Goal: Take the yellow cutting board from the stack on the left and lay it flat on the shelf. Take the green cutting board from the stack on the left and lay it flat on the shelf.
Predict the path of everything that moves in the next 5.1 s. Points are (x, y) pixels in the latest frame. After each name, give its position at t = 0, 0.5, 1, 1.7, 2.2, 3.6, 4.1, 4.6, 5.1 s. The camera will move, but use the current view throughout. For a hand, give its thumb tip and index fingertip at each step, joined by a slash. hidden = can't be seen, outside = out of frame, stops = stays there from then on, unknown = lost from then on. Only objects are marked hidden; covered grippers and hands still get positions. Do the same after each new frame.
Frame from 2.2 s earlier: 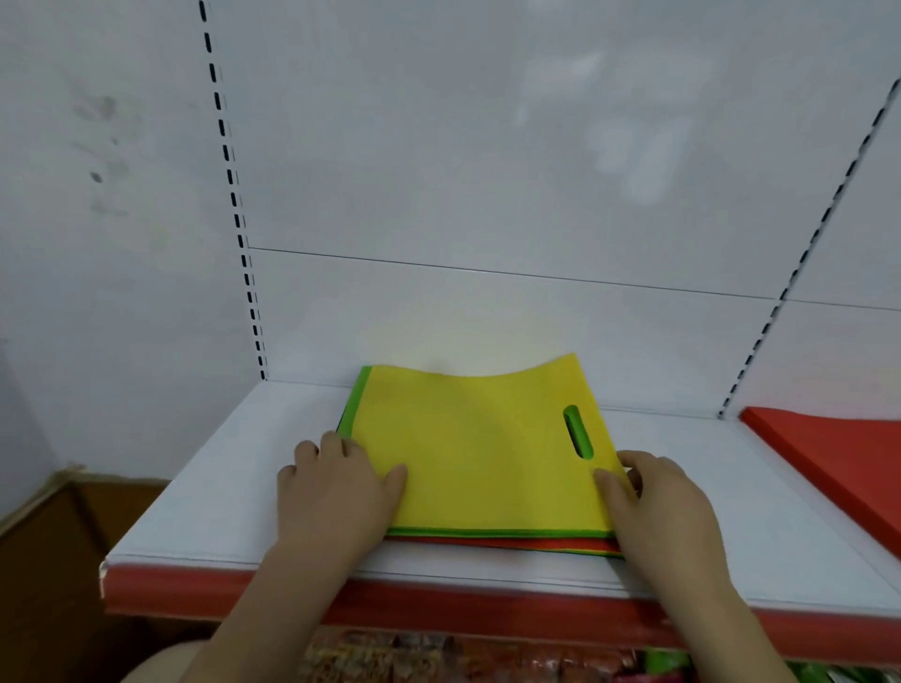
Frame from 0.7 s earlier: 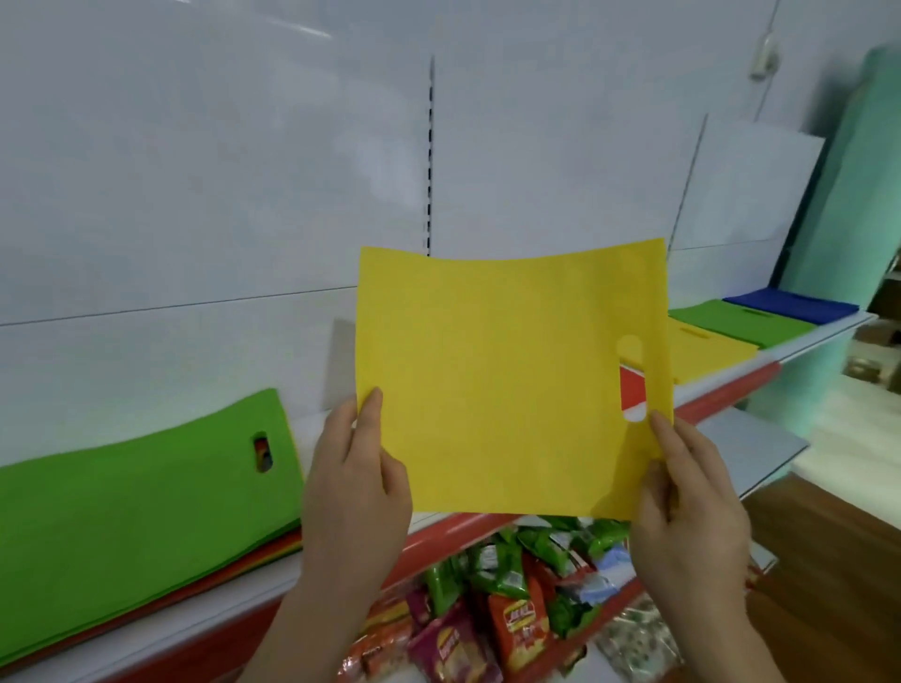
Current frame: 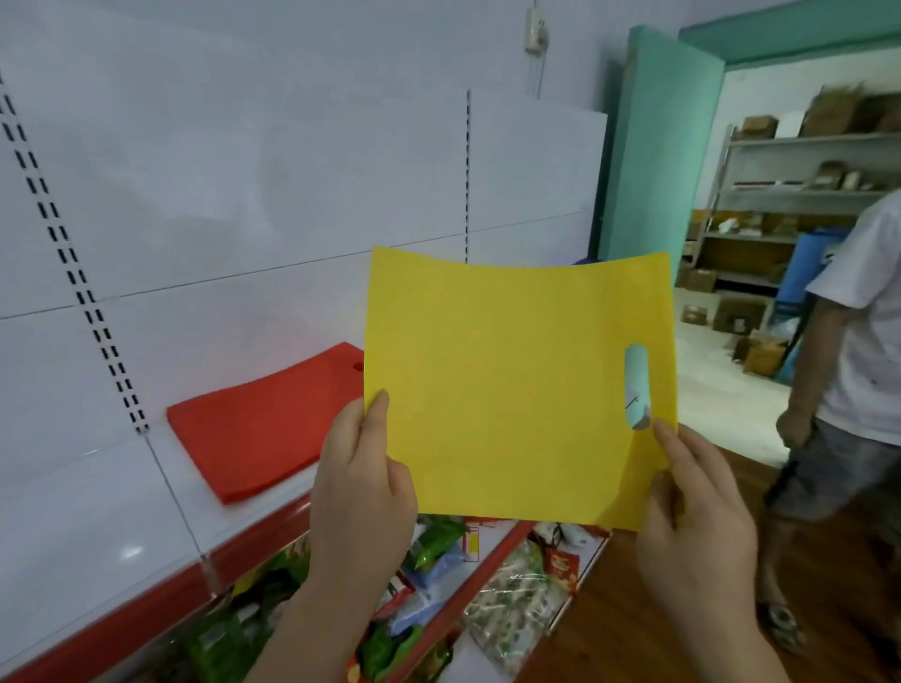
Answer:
yellow cutting board: (518, 390) (533, 317) (488, 314) (456, 336) (455, 350) (442, 341) stops
left hand: (382, 456)/(379, 395) (447, 352)/(440, 314) (437, 344)/(427, 311) (445, 355)/(425, 325) (449, 365)/(450, 365) (474, 354)/(445, 344) (398, 454)/(343, 449) outside outside
right hand: (661, 481)/(664, 429) (630, 354)/(632, 322) (573, 323)/(568, 303) (531, 314)/(521, 302) (515, 317)/(509, 312) (506, 313)/(490, 302) (443, 363)/(411, 336) (199, 509)/(156, 468) outside

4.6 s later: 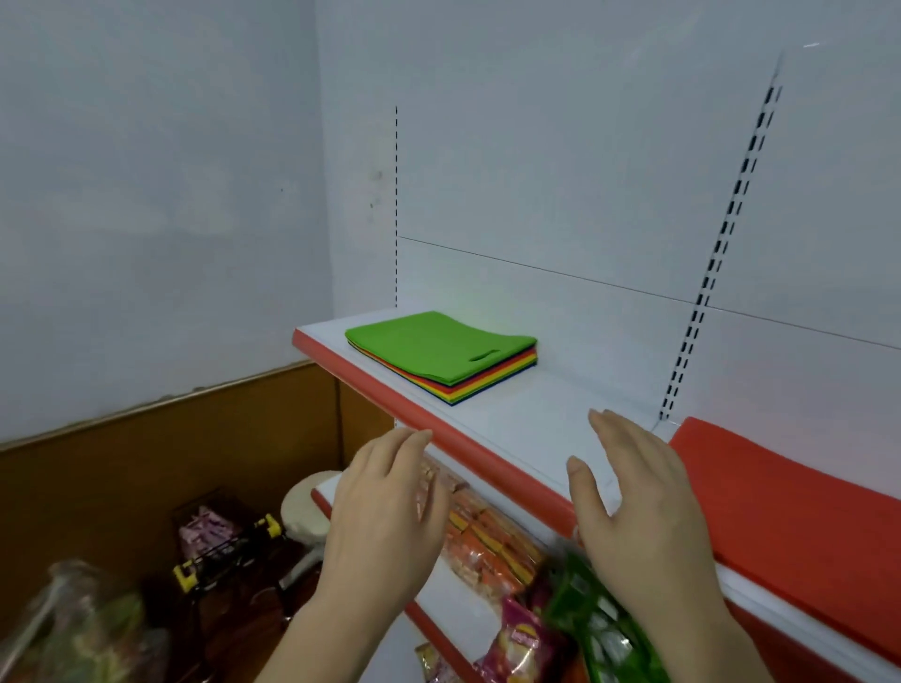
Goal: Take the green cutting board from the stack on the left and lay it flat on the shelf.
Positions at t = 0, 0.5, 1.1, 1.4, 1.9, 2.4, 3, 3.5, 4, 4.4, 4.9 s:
green cutting board: (439, 344) (439, 344) (439, 344) (439, 344) (433, 345) (438, 309) (442, 293) (451, 300) (502, 321) (686, 480) hidden
left hand: (442, 471)/(433, 430) (391, 358)/(386, 342) (388, 337)/(387, 324) (397, 340)/(388, 331) (386, 341)/(386, 346) (390, 315)/(397, 284) (384, 304)/(394, 283) (387, 311)/(397, 289) (429, 329)/(442, 296) (535, 429)/(564, 386) outside
right hand: (578, 462)/(591, 419) (474, 353)/(488, 334) (456, 346)/(478, 333) (456, 362)/(482, 363) (469, 362)/(479, 367) (469, 343)/(471, 340) (472, 333)/(480, 319) (473, 358)/(487, 335) (504, 414)/(551, 386) outside unknown

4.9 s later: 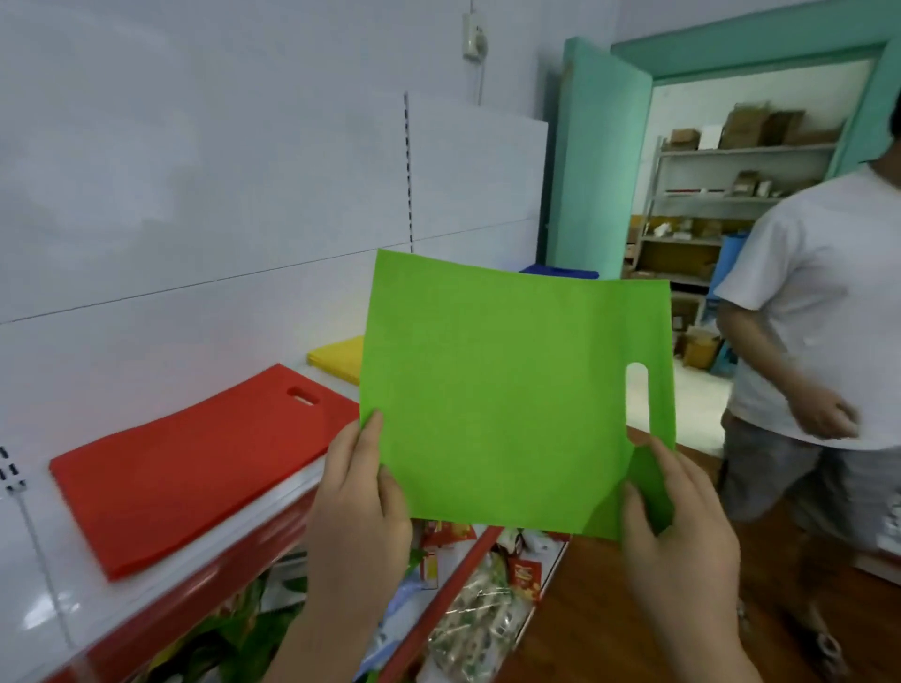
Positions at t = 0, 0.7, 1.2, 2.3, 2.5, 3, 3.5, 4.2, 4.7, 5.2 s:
green cutting board: (517, 399) (583, 334) (578, 305) (464, 337) (460, 341) (462, 340) (452, 336) (452, 336) (452, 336) hidden
left hand: (382, 470)/(378, 412) (510, 347)/(507, 317) (542, 318)/(535, 298) (489, 337)/(481, 331) (486, 335)/(483, 337) (493, 324)/(490, 335) (495, 330)/(478, 320) (513, 327)/(493, 323) (492, 401)/(461, 394) (313, 566)/(253, 574)
right hand: (628, 490)/(649, 438) (662, 369)/(672, 337) (661, 316)/(660, 292) (539, 295)/(532, 290) (537, 298)/(531, 294) (537, 294)/(544, 298) (538, 292)/(531, 287) (531, 295)/(516, 288) (490, 344)/(466, 323) (328, 433)/(290, 411)

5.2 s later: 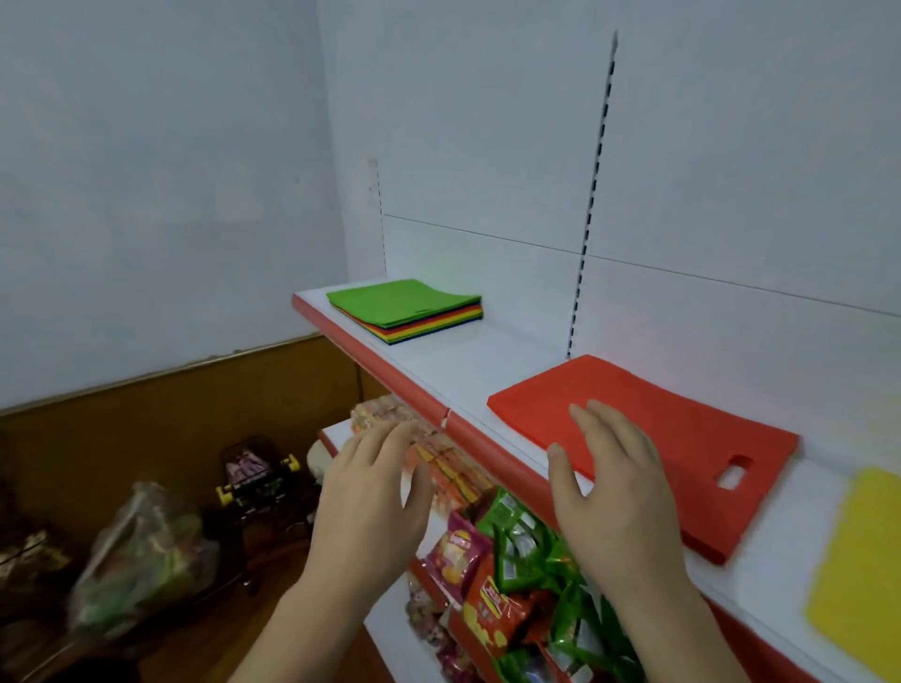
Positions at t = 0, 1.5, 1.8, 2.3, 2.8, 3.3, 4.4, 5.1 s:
green cutting board: (403, 300) (403, 300) (403, 300) (395, 301) (387, 268) (395, 257) (423, 497) hidden
left hand: (425, 463)/(416, 424) (354, 289)/(358, 284) (368, 307)/(360, 297) (361, 303)/(358, 305) (356, 271)/(362, 252) (359, 268)/(373, 255) (429, 427)/(459, 393) outside
right hand: (558, 449)/(573, 408) (405, 301)/(427, 292) (407, 311)/(431, 314) (411, 316)/(413, 318) (394, 290)/(403, 275) (383, 291)/(406, 274) outside unknown

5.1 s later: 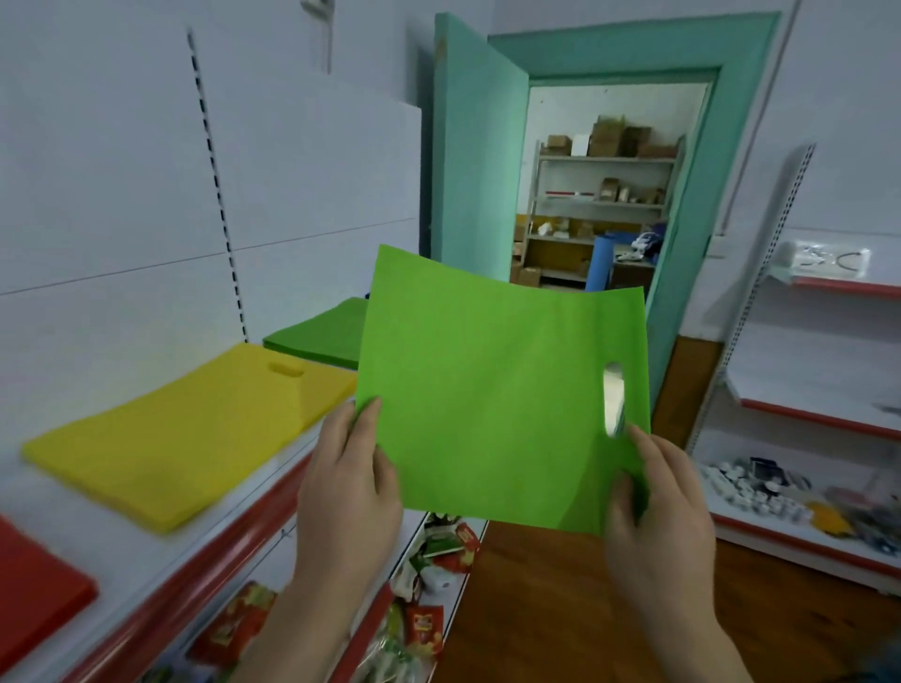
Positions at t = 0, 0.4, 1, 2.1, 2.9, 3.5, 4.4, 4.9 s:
green cutting board: (504, 399) (498, 351) (411, 319) (318, 379) (314, 384) (295, 374) stops
left hand: (377, 454)/(372, 403) (422, 382)/(419, 347) (384, 336)/(374, 314) (352, 360)/(346, 368) (352, 356)/(355, 371) (380, 336)/(355, 335) (322, 553)/(246, 564) unknown
right hand: (621, 479)/(633, 427) (594, 383)/(601, 347) (505, 311)/(499, 291) (414, 310)/(406, 304) (413, 311)/(407, 307) (411, 299)/(399, 283) (335, 428)/(294, 394) outside

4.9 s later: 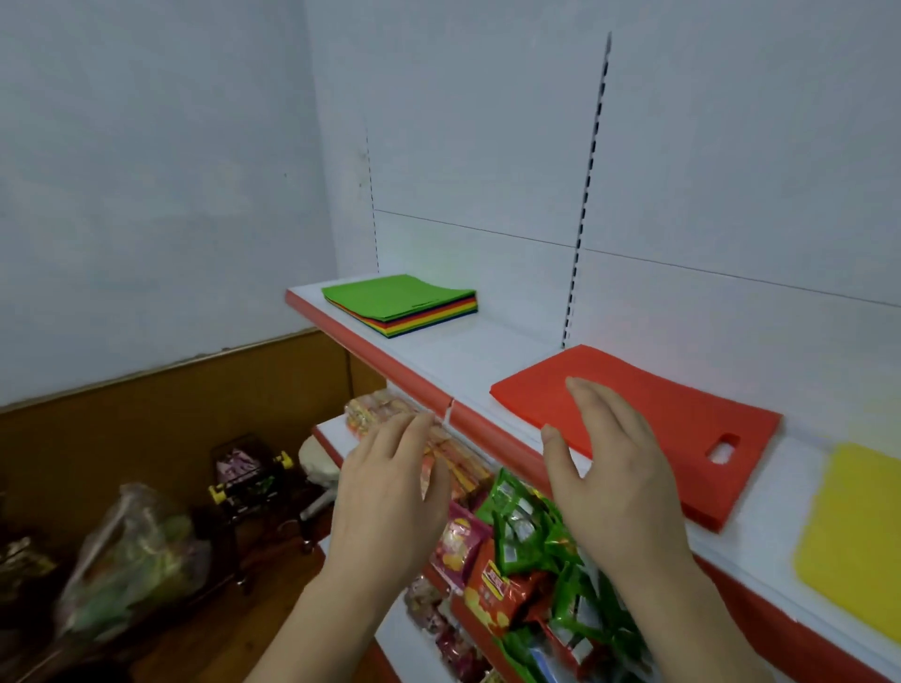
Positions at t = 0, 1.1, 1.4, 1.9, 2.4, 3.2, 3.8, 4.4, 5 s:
green cutting board: (397, 296) (397, 296) (397, 296) (397, 296) (391, 297) (385, 262) (394, 281) (396, 369) outside
left hand: (444, 455)/(433, 405) (321, 298)/(326, 290) (346, 289)/(348, 282) (367, 297)/(361, 291) (356, 307)/(351, 303) (348, 264)/(360, 251) (367, 288)/(377, 258) (391, 353)/(410, 319) (577, 548)/(634, 497)
right hand: (552, 430)/(569, 382) (394, 303)/(413, 287) (403, 290)/(423, 280) (402, 305)/(423, 306) (409, 307)/(409, 313) (387, 290)/(403, 280) (367, 326)/(384, 310) (277, 494)/(307, 483) outside

